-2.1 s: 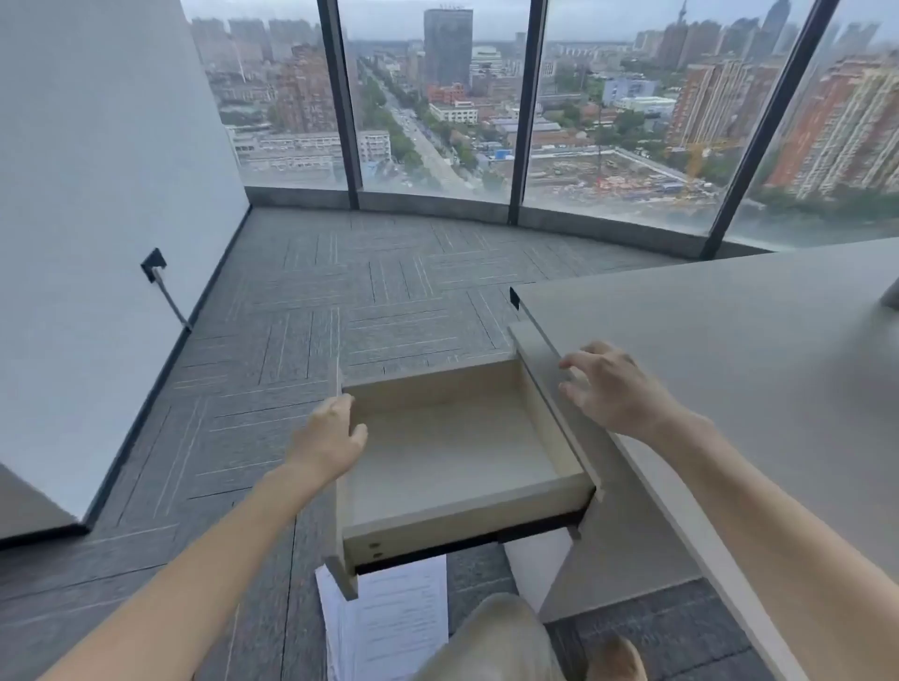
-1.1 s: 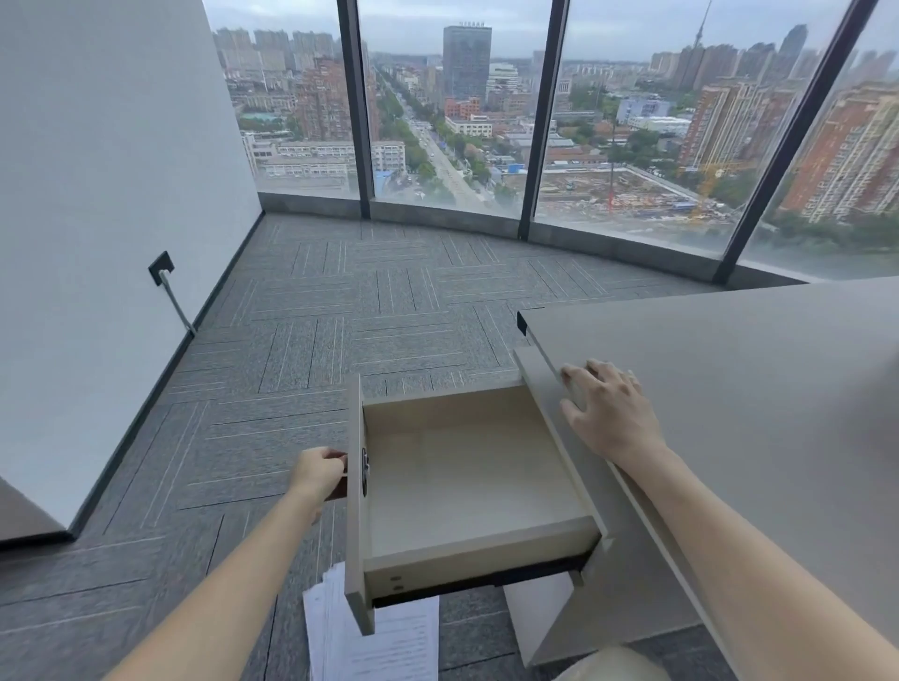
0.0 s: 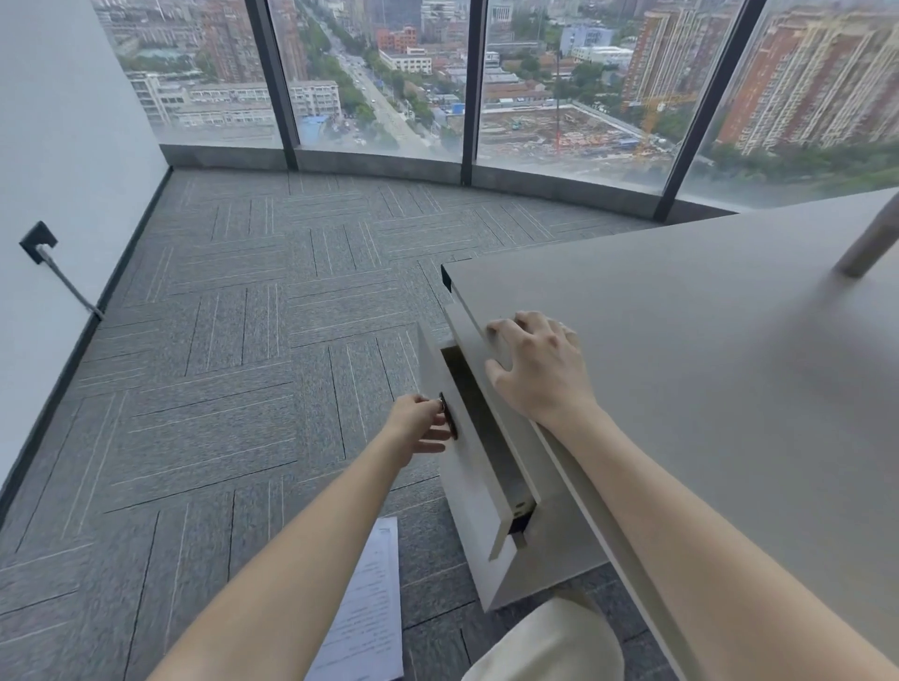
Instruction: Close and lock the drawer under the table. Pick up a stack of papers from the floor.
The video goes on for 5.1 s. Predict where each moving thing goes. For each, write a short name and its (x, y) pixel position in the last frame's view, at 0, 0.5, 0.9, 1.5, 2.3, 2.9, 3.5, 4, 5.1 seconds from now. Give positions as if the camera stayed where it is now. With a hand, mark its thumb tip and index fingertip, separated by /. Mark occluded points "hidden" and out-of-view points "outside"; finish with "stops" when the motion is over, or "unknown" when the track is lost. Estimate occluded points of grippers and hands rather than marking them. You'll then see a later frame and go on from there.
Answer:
beige cabinet drawer: (475, 435) (486, 422) (494, 418) stops
stack of printed white papers: (362, 607) (362, 607) (362, 607) (362, 607) (362, 607) (362, 607) (362, 607) (362, 607) (326, 574)
left hand: (442, 405)/(441, 411) (476, 398)/(470, 401) (470, 397)/(470, 401) (466, 402)/(468, 404) (419, 409)/(424, 428) (258, 484)/(262, 477) (237, 520)/(238, 530) (265, 551)/(267, 558) (281, 612)/(285, 607)
right hand: (493, 361)/(493, 333) (494, 361)/(494, 334) (494, 361)/(494, 334) (494, 362)/(494, 334) (494, 364)/(495, 340) (370, 440)/(377, 410) (320, 471)/(337, 451) (335, 524)/(346, 515) (366, 576)/(381, 556)

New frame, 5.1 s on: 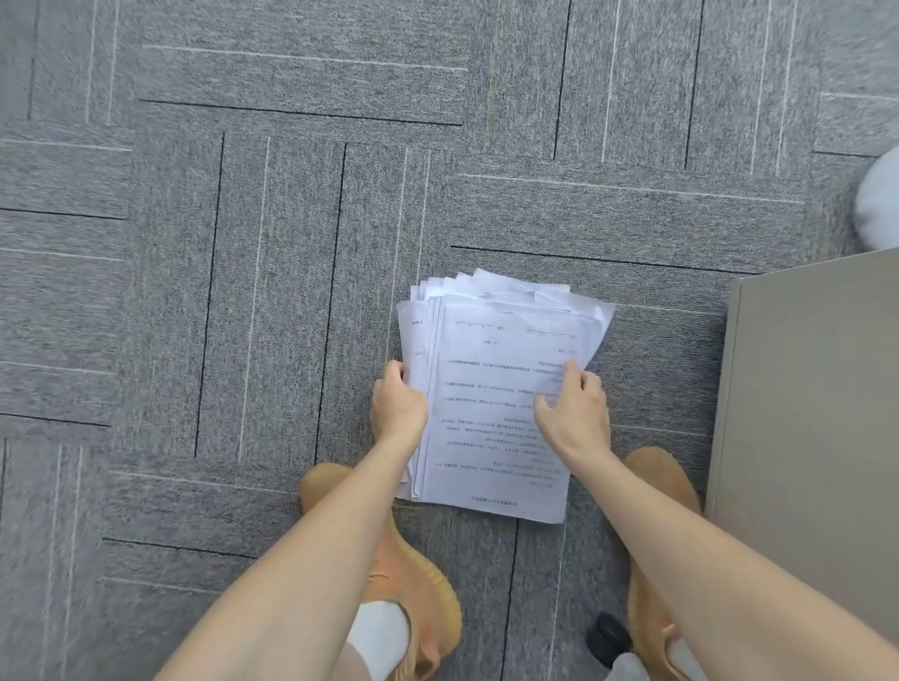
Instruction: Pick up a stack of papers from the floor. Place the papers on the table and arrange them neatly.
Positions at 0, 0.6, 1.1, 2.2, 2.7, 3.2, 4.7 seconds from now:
left hand: (403, 384)/(408, 374) (423, 375)/(420, 369) (445, 397)/(433, 367) unknown
right hand: (542, 396)/(568, 367) (577, 397)/(573, 371) (552, 388)/(550, 379) unknown

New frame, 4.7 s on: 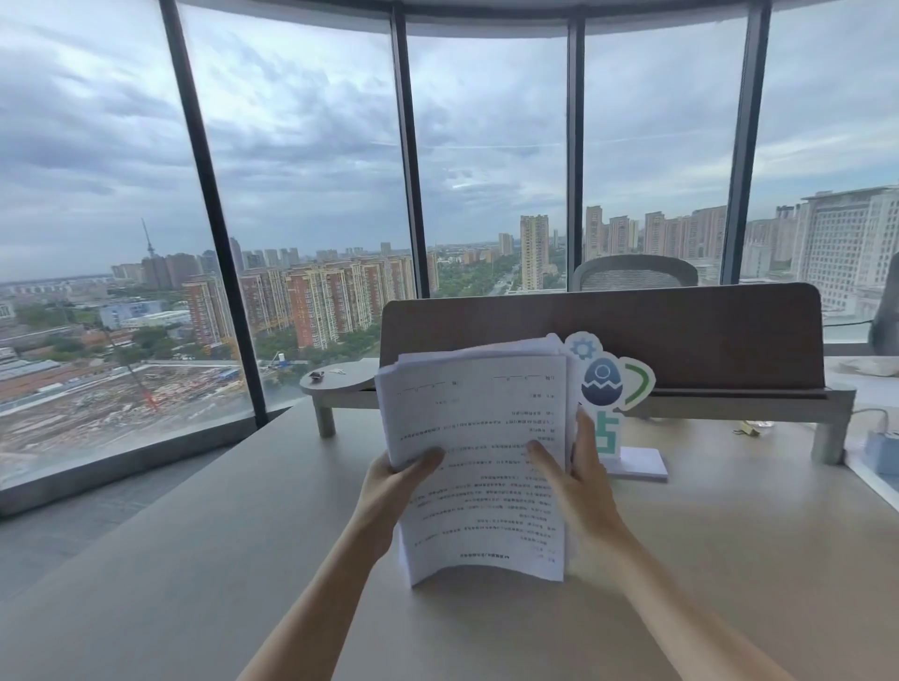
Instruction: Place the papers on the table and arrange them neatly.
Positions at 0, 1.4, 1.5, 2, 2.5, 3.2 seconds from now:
stack of printed white papers: (480, 461) (459, 477) (441, 490) (321, 520) (273, 497) (281, 491)
left hand: (443, 457)/(440, 449) (433, 504)/(438, 508) (409, 504)/(417, 510) (261, 536)/(273, 543) (207, 502)/(216, 500) (212, 494)/(226, 485)
right hand: (525, 440)/(552, 400) (513, 509)/(510, 495) (500, 512)/(492, 503) (389, 528)/(381, 513) (319, 496)/(309, 495) (311, 496)/(313, 492)

